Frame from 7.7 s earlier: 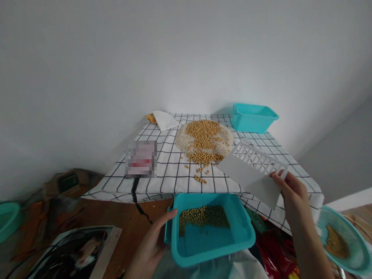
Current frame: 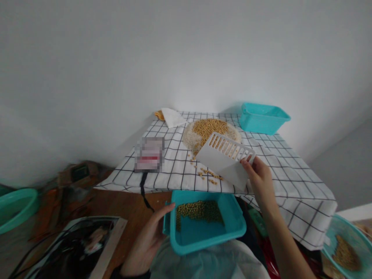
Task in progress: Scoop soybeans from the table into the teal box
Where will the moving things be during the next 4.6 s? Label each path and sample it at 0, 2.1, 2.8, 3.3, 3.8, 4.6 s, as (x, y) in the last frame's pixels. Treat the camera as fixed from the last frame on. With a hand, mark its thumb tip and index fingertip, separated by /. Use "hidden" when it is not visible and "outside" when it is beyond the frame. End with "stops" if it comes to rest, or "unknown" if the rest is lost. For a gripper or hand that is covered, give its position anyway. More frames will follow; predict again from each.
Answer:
white slotted plastic scraper: (226, 160) (212, 169) (250, 163) (229, 156) (224, 137) (240, 139)
teal plastic box with handles: (205, 221) hidden (210, 224) (212, 225) stops
right hand: (243, 161)/(240, 163) (231, 166)/(228, 168) (271, 165)/(269, 165) (248, 157)/(245, 157) (239, 139)/(237, 139) (256, 144)/(254, 143)

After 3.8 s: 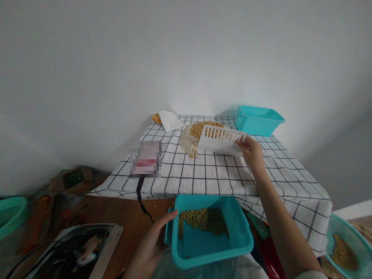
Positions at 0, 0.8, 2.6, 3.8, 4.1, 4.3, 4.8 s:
white slotted plastic scraper: (222, 139) (237, 141) (237, 157) (225, 159) (222, 164) (220, 167) (218, 174)
right hand: (236, 141)/(234, 141) (253, 147)/(251, 145) (254, 161)/(251, 162) (243, 164)/(240, 165) (241, 170)/(238, 172) (240, 173)/(237, 177) (238, 183)/(234, 186)

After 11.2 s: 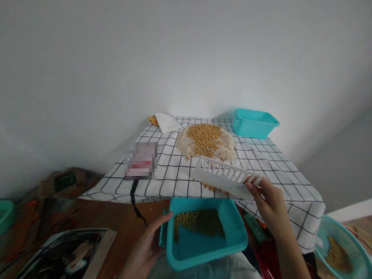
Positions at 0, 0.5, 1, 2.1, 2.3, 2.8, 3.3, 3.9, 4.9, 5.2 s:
white slotted plastic scraper: (227, 178) (236, 185) (249, 174) (234, 153) (231, 156) (230, 160) (231, 163) (231, 166) (228, 168) (227, 169)
right hand: (246, 184)/(243, 189) (258, 192)/(255, 190) (269, 180)/(266, 181) (249, 159)/(248, 161) (247, 163)/(245, 164) (248, 166)/(245, 167) (249, 169)/(246, 171) (249, 171)/(246, 174) (247, 171)/(245, 175) (246, 173)/(244, 177)

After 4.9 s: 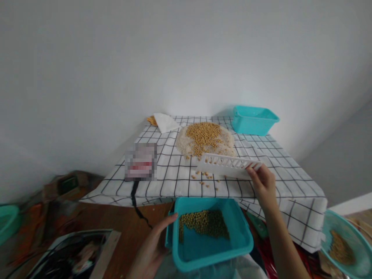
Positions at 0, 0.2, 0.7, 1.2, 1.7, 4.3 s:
white slotted plastic scraper: (228, 166) (227, 167) (222, 175) (221, 186) (229, 201) (209, 137)
right hand: (248, 169)/(245, 172) (247, 170)/(245, 174) (241, 181)/(237, 184) (242, 192)/(236, 194) (251, 206)/(244, 209) (223, 133)/(219, 131)

